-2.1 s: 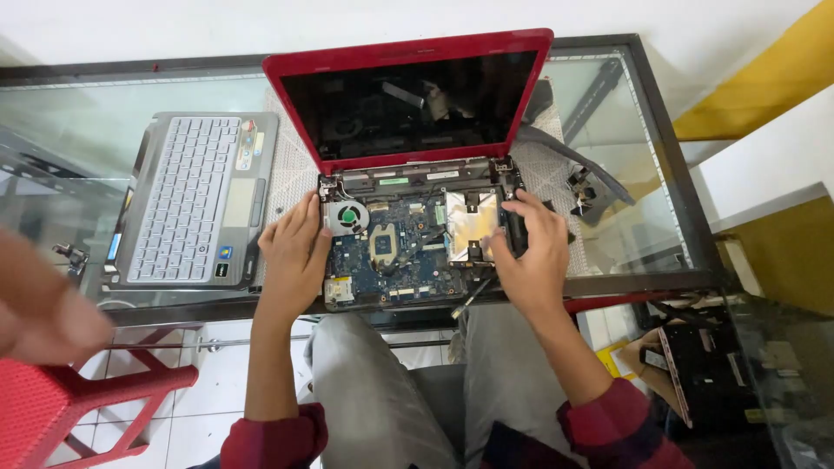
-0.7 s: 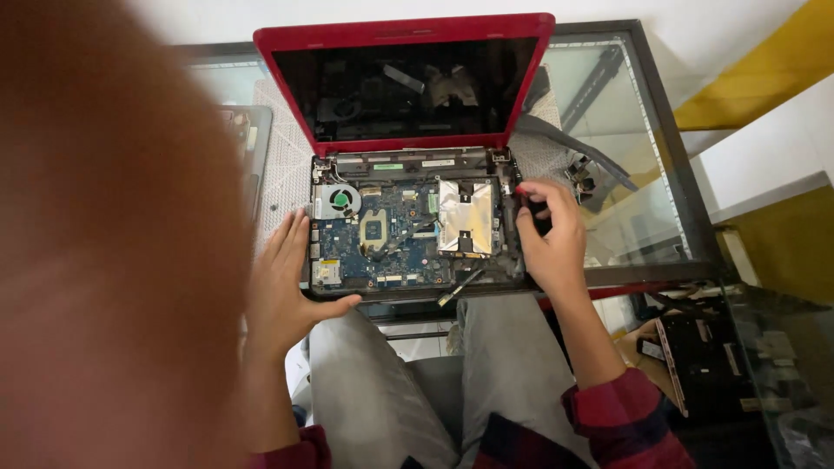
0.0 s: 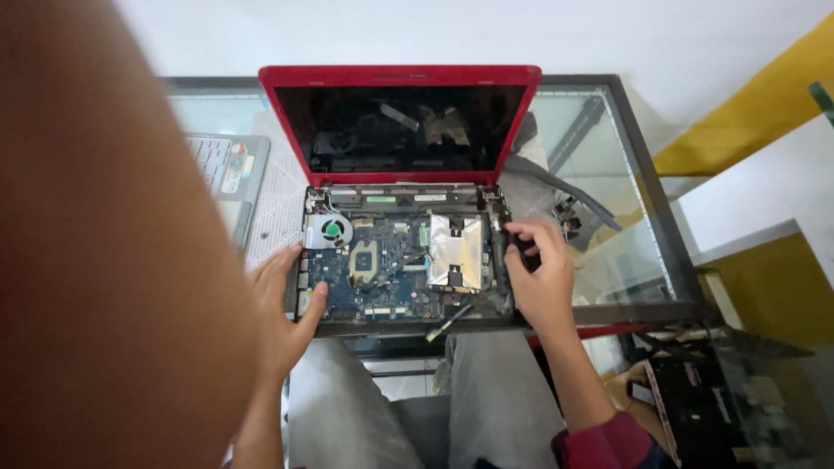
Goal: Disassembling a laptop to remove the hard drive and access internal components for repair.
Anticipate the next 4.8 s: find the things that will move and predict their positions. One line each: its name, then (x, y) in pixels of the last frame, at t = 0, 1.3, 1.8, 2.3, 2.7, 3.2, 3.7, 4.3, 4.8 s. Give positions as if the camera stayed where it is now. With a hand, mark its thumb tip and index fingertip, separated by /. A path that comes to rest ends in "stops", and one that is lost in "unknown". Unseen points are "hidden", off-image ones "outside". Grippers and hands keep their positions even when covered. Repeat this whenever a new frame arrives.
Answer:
2.5-inch hard drive with silver foil flap: (456, 251) (456, 251) (456, 251) (456, 251) (455, 249) (458, 260) (435, 270) (441, 258) (450, 253)
left hand: (323, 284)/(300, 246) (311, 282)/(302, 257) (311, 283)/(302, 257) (312, 281)/(302, 257) (402, 283)/(405, 245) (459, 286)/(457, 230) (381, 253)/(390, 243) (368, 257)/(370, 247) (369, 256)/(368, 246)
right hand: (513, 246)/(506, 227) (512, 246)/(503, 236) (510, 247)/(503, 237) (471, 263)/(473, 233) (453, 294)/(462, 231) (451, 305)/(461, 221) (441, 292)/(449, 229) (463, 254)/(470, 206) (476, 249)/(482, 220)

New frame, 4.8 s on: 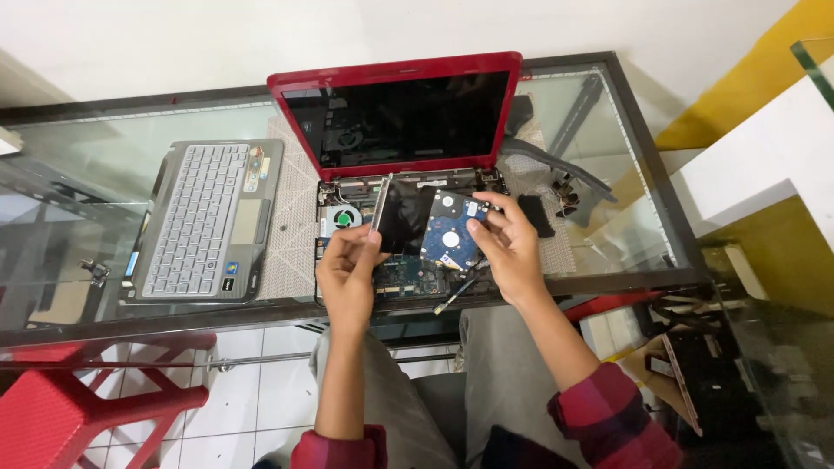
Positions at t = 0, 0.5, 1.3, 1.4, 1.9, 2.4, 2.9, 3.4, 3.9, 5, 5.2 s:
small black wiping cloth: (536, 215) (536, 215) (529, 211) (529, 212) (533, 232) (499, 226) (492, 219) (491, 232) (481, 237) (486, 231) (484, 225)
left hand: (375, 237)/(374, 228) (414, 251)/(419, 233) (438, 261)/(436, 247) (439, 262)/(435, 248) (436, 258)/(432, 241) (424, 251)/(422, 256) (430, 255)/(423, 249) (432, 245)/(424, 233) (407, 259)/(375, 219) (412, 241)/(374, 210) (395, 241)/(370, 212)
right hand: (474, 226)/(479, 199) (472, 223)/(481, 196) (521, 216)/(526, 188) (524, 220)/(525, 197) (535, 244)/(526, 215) (494, 228)/(484, 215) (454, 225)/(480, 191) (477, 225)/(481, 177) (454, 238)/(449, 220) (473, 225)/(466, 217) (484, 230)/(470, 212)

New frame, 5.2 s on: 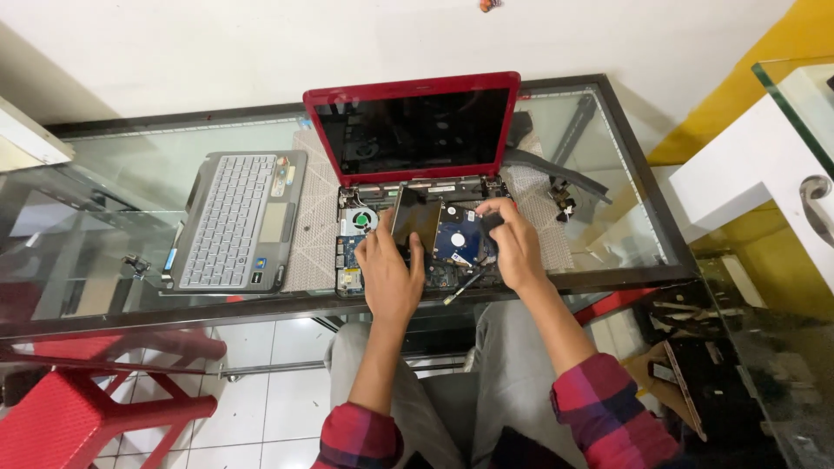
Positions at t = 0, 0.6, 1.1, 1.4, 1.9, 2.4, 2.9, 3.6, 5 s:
2.5-inch hard drive with silver foil flap: (453, 234) (430, 232) (427, 232) (426, 227) (425, 230) (425, 225) (436, 225) (472, 219) (466, 228)
small black wiping cloth: (491, 223) (428, 228) (421, 217) (418, 231) (426, 207) (434, 236) (450, 249) (494, 215) (491, 225)
left hand: (412, 237)/(390, 211) (402, 236)/(397, 218) (398, 235)/(401, 217) (391, 234)/(400, 215) (392, 235)/(402, 224) (393, 234)/(401, 221) (392, 236)/(401, 224) (476, 254)/(471, 224) (456, 244)/(468, 198)
right hand: (492, 228)/(478, 212) (426, 227)/(419, 223) (412, 207)/(405, 203) (404, 229)/(394, 225) (415, 199)/(409, 195) (425, 232)/(419, 228) (439, 248)/(434, 244) (478, 215)/(472, 194) (480, 225)/(460, 204)

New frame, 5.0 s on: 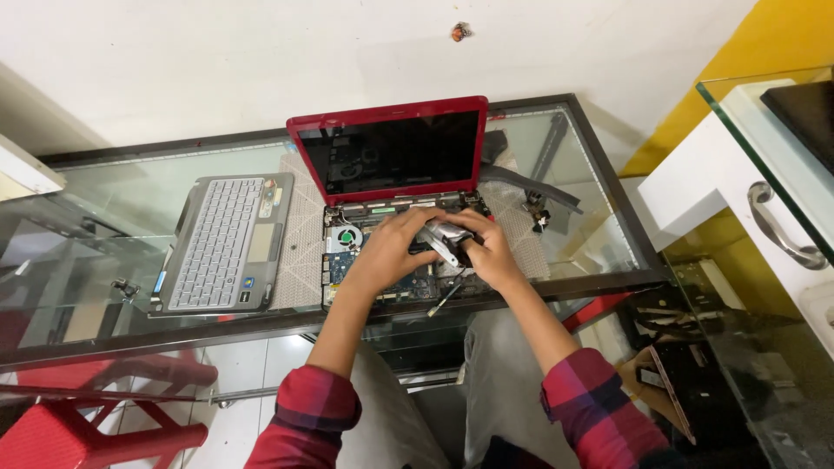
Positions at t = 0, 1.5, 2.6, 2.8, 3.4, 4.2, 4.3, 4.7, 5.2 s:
2.5-inch hard drive with silver foil flap: (446, 241) (410, 240) (398, 248) (387, 242) (398, 232) (393, 233) (393, 235) (393, 229) (392, 225)
small black wiping cloth: (469, 237) (441, 231) (435, 232) (420, 235) (434, 231) (402, 212) (387, 222) (395, 226) (408, 240)
left hand: (436, 257)/(445, 212) (407, 249)/(396, 216) (412, 259)/(393, 229) (396, 246)/(383, 244) (413, 262)/(369, 217) (410, 263)/(372, 215) (404, 262)/(369, 217) (403, 260)/(367, 217) (398, 258)/(360, 220)
right hand: (459, 238)/(439, 219) (431, 234)/(433, 224) (432, 232)/(430, 214) (412, 244)/(411, 220) (417, 238)/(420, 223) (406, 221)/(383, 208) (396, 232)/(370, 227) (403, 237)/(378, 226) (417, 248)/(391, 238)

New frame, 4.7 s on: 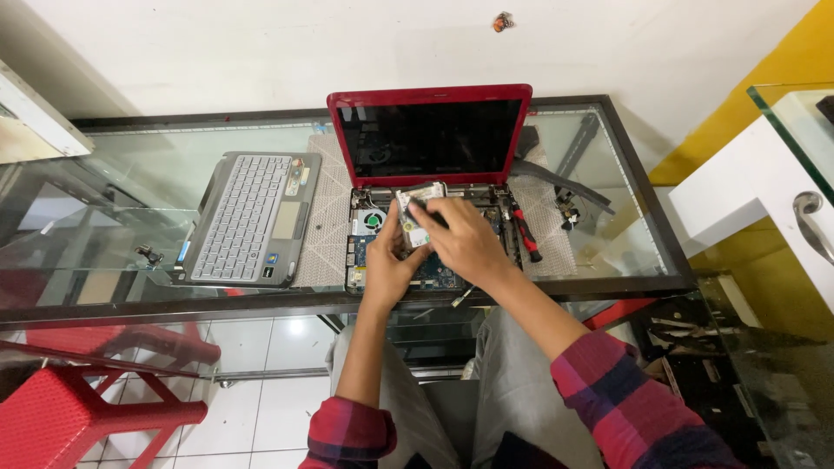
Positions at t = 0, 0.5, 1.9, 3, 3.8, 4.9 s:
2.5-inch hard drive with silver foil flap: (421, 216) (420, 213) (441, 210) (424, 217) (426, 217) (419, 213)
small black wiping cloth: (425, 212) (437, 228) (475, 225) (434, 220) (428, 208) (441, 219)
left hand: (429, 248)/(395, 202) (424, 246)/(388, 204) (420, 233)/(400, 203) (430, 242)/(417, 213) stops
right hand: (432, 225)/(409, 211) (445, 237)/(421, 225) (463, 222)/(449, 214) (451, 228)/(422, 217) (435, 219)/(411, 209) (444, 230)/(427, 215)

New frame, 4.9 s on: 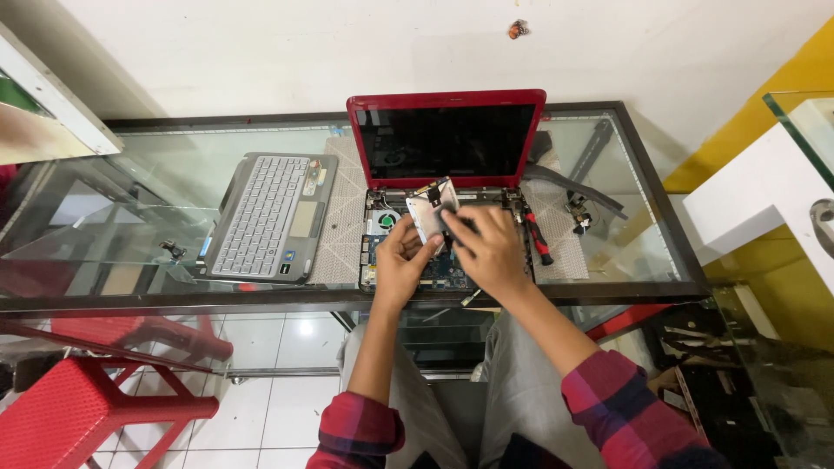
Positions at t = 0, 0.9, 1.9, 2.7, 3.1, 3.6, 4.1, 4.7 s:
2.5-inch hard drive with silver foil flap: (434, 214) (445, 223) (434, 215) (471, 205) (442, 225) (459, 232) (460, 233) (443, 220)
small black wiping cloth: (455, 220) (463, 241) (462, 236) (480, 231) (488, 228) (507, 223) (506, 223) (441, 219)
left hand: (445, 240)/(430, 211) (443, 242)/(436, 211) (438, 232)/(426, 207) (441, 236)/(425, 205) (451, 246)/(414, 197) (449, 247)/(425, 210) (452, 250)/(435, 212) (435, 242)/(413, 210)
right hand: (458, 231)/(441, 215) (442, 249)/(448, 214) (447, 238)/(444, 217) (483, 224)/(482, 213) (467, 226)/(479, 215) (489, 216)/(505, 209) (494, 220)/(498, 210) (449, 244)/(425, 220)

